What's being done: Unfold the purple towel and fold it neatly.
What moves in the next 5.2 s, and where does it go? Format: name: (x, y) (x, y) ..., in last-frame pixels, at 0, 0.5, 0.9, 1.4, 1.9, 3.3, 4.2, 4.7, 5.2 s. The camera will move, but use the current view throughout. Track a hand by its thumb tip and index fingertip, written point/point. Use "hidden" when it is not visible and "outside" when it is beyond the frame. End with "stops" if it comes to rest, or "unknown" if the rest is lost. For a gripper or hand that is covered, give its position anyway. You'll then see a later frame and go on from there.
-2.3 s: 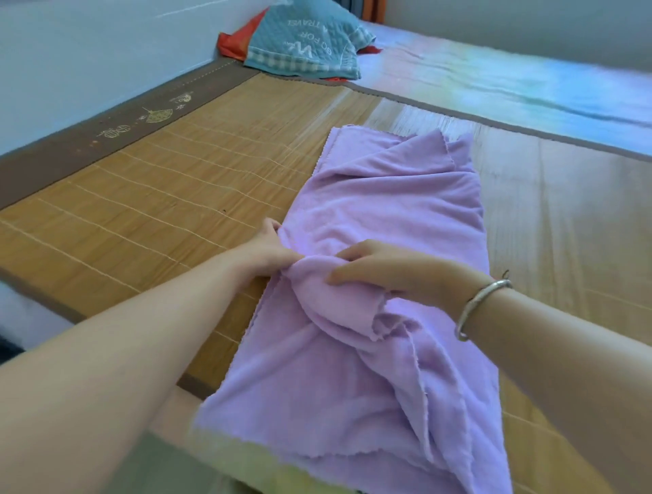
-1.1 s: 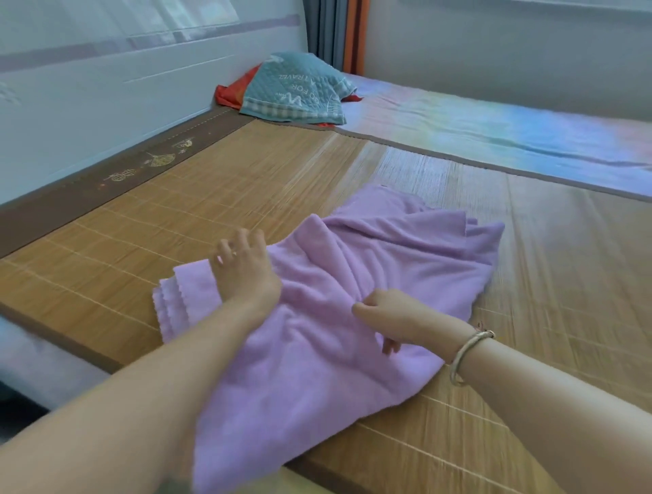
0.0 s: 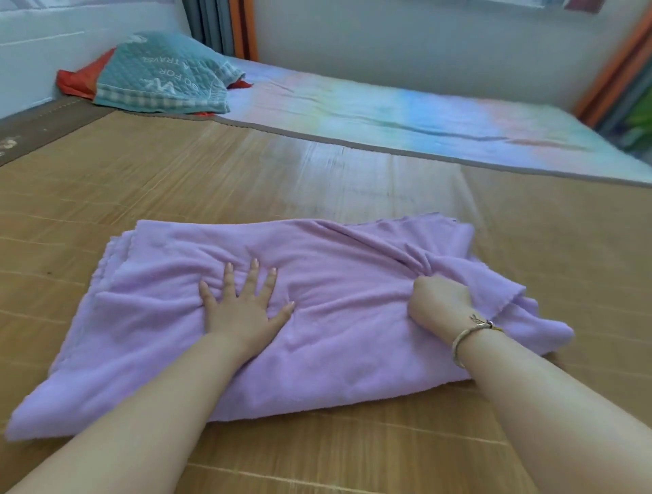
purple towel: (295, 316) (320, 388) (333, 391) (365, 384) (399, 395) (394, 411) (397, 354) (300, 349) (287, 342)
left hand: (293, 300)/(273, 263) (272, 355)/(285, 323) (466, 428)/(451, 375) (496, 366)/(473, 356) (534, 341)/(543, 350) (531, 443)/(488, 384) (168, 354)/(156, 328) (186, 299)/(164, 304) (164, 344)/(141, 342)
right hand: (425, 294)/(418, 294) (459, 455)/(450, 434) (587, 441)/(600, 464) (617, 440)/(631, 442) (604, 431)/(591, 416) outside (292, 321)/(290, 311) (232, 243)/(237, 247) (219, 209)/(213, 209)

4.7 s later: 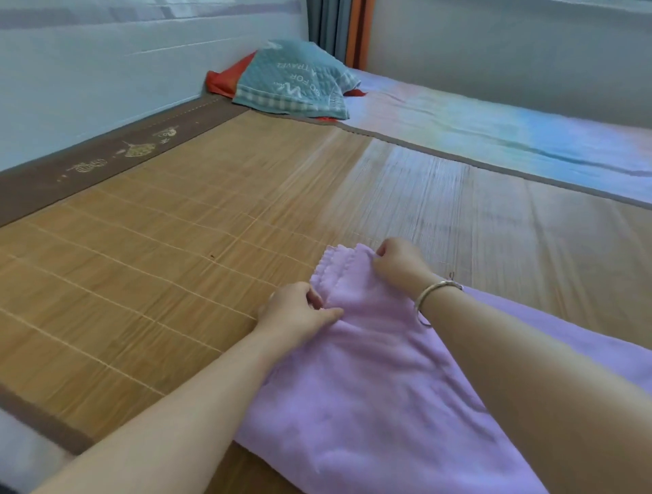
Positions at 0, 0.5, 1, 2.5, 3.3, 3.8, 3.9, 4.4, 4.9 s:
purple towel: (458, 392) (468, 388) (426, 391) outside outside outside outside outside outside
left hand: (341, 308)/(321, 309) (330, 355)/(306, 346) (277, 361)/(263, 369) outside (349, 371)/(356, 342) outside/(599, 447) outside outside outside
right hand: (377, 255)/(379, 261) (390, 221)/(386, 220) (342, 256)/(338, 235) outside outside outside outside outside unknown

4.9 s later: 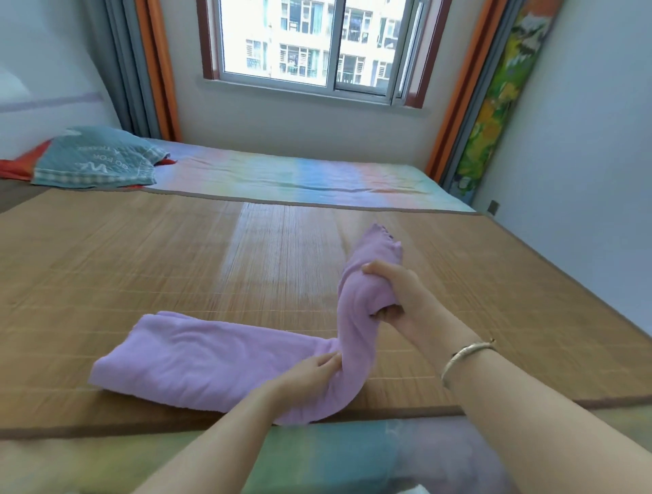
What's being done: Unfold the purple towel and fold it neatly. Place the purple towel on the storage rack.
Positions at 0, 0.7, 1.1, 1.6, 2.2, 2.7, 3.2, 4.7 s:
purple towel: (275, 356) (215, 357) (214, 358) (210, 366) (197, 369) outside hidden hidden
left hand: (341, 352)/(347, 355) (136, 318)/(137, 349) (133, 335)/(116, 325) (199, 335)/(206, 324) (149, 330)/(135, 358) outside unknown
right hand: (359, 266)/(356, 274) (210, 313)/(203, 308) (236, 338)/(246, 316) (235, 357)/(244, 328) (248, 345)/(286, 365) outside unknown

